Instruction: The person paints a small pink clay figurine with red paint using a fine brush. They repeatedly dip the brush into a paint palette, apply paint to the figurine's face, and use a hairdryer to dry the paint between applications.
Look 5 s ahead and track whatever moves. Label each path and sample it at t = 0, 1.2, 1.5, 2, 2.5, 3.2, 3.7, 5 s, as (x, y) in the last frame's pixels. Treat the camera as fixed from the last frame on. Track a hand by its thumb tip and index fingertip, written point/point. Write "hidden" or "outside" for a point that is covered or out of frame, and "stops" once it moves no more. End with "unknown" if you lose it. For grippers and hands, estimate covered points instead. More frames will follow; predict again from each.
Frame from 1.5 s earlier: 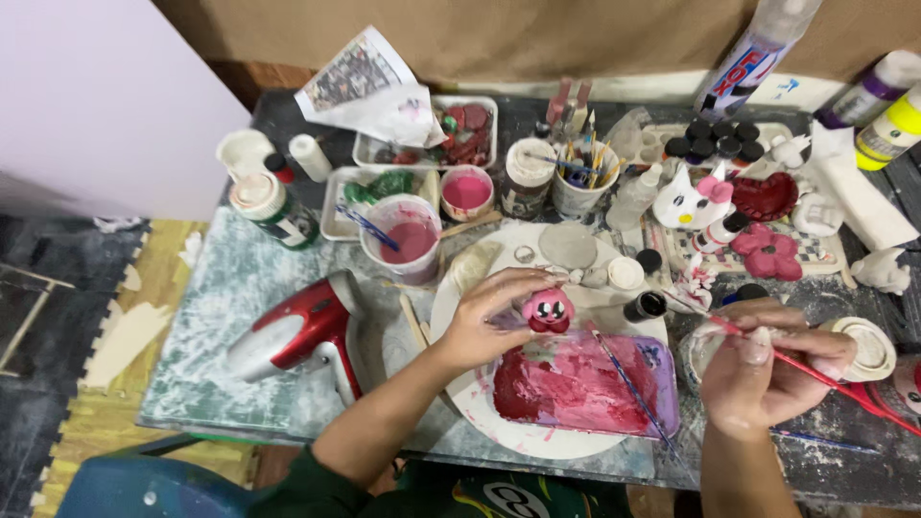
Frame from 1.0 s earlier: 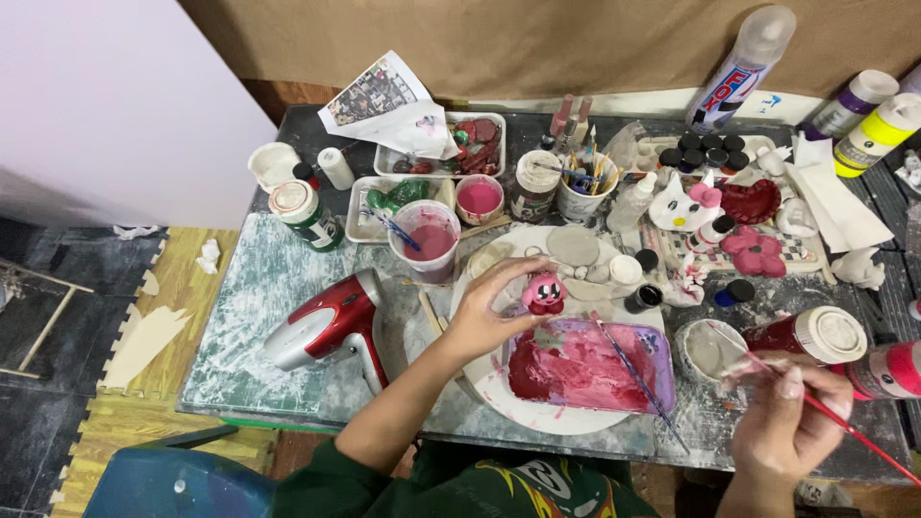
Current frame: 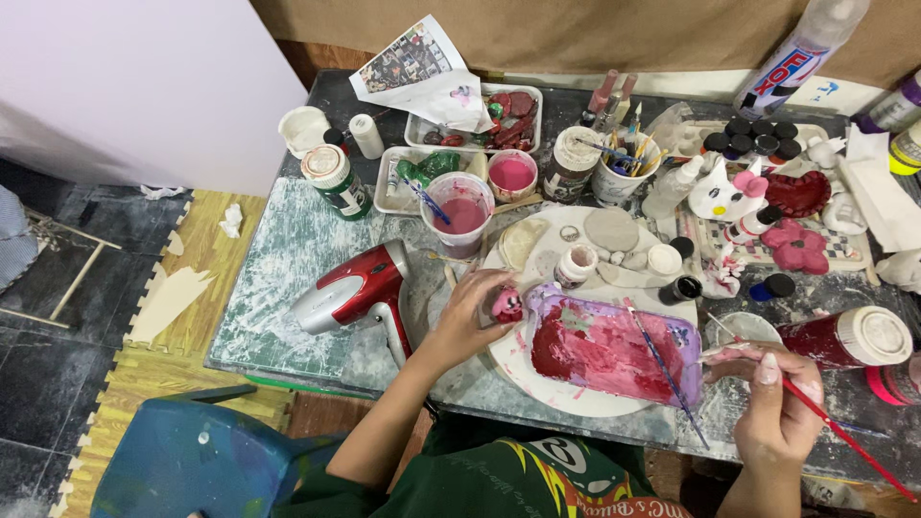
small pink clay figurine: (505, 305) (508, 303) (509, 300) (542, 294) (553, 292) (474, 293) (471, 279) (626, 337)
fine red-handled paintbrush: (809, 404) (705, 366) (721, 365) (762, 380) (758, 371) (489, 167) (482, 161) (759, 300)
left hand: (513, 326)/(511, 274) (511, 324)/(500, 275) (513, 324)/(495, 268) (543, 322)/(522, 257) (555, 316)/(533, 256) (483, 311)/(459, 271) (479, 295)/(454, 252) (625, 364)/(613, 303)
right hand: (771, 365)/(754, 359) (657, 341)/(662, 340) (692, 343)/(687, 359) (745, 361)/(739, 370) (742, 356)/(736, 367) (475, 186)/(477, 175) (474, 185)/(476, 171) (747, 291)/(760, 288)

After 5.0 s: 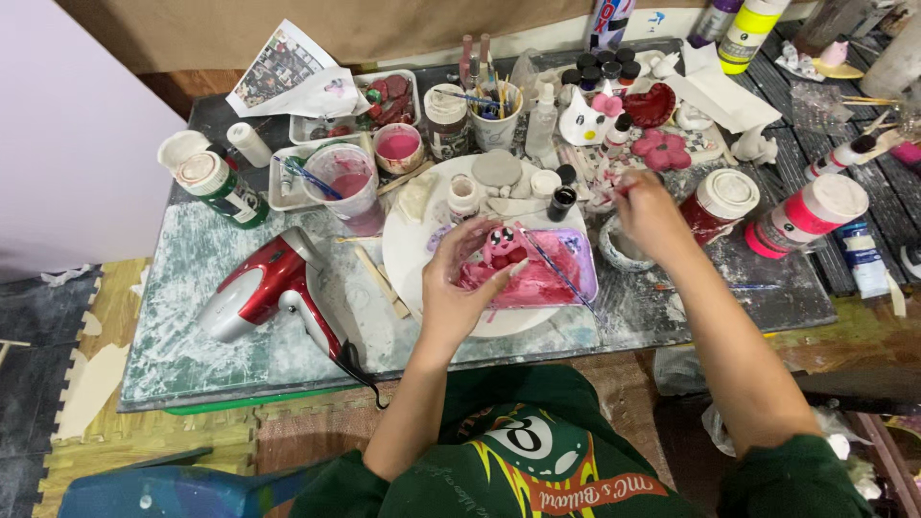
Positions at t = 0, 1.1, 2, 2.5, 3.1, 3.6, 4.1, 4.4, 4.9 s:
small pink clay figurine: (504, 246) (483, 280) (439, 274) (438, 277) (447, 281) (472, 287) (476, 293) (491, 300) (496, 312)
fine red-handled paintbrush: (625, 199) (699, 203) (676, 280) (632, 254) (637, 250) (680, 257) (656, 256) (687, 290) (659, 340)
left hand: (510, 271)/(483, 219) (493, 303)/(460, 254) (452, 294)/(409, 251) (451, 294)/(409, 252) (460, 298)/(417, 254) (484, 311)/(442, 260) (488, 317)/(446, 264) (502, 326)/(455, 272) (510, 336)/(463, 278)
right hand: (614, 193)/(623, 188) (701, 187)/(705, 198) (656, 265)/(659, 276) (594, 247)/(602, 245) (602, 243)/(607, 244) (673, 244)/(673, 253) (631, 241)/(631, 247) (666, 282)/(663, 290) (611, 318)/(632, 315)

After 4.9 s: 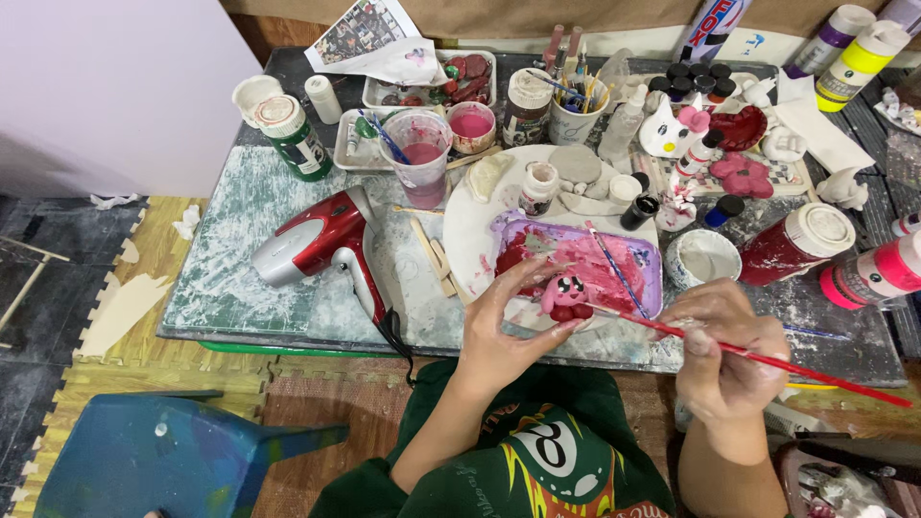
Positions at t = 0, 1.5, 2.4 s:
fine red-handled paintbrush: (748, 354) (765, 334) (760, 390)
right hand: (696, 323)/(720, 324) (706, 309)/(722, 315) (697, 342)/(705, 348)

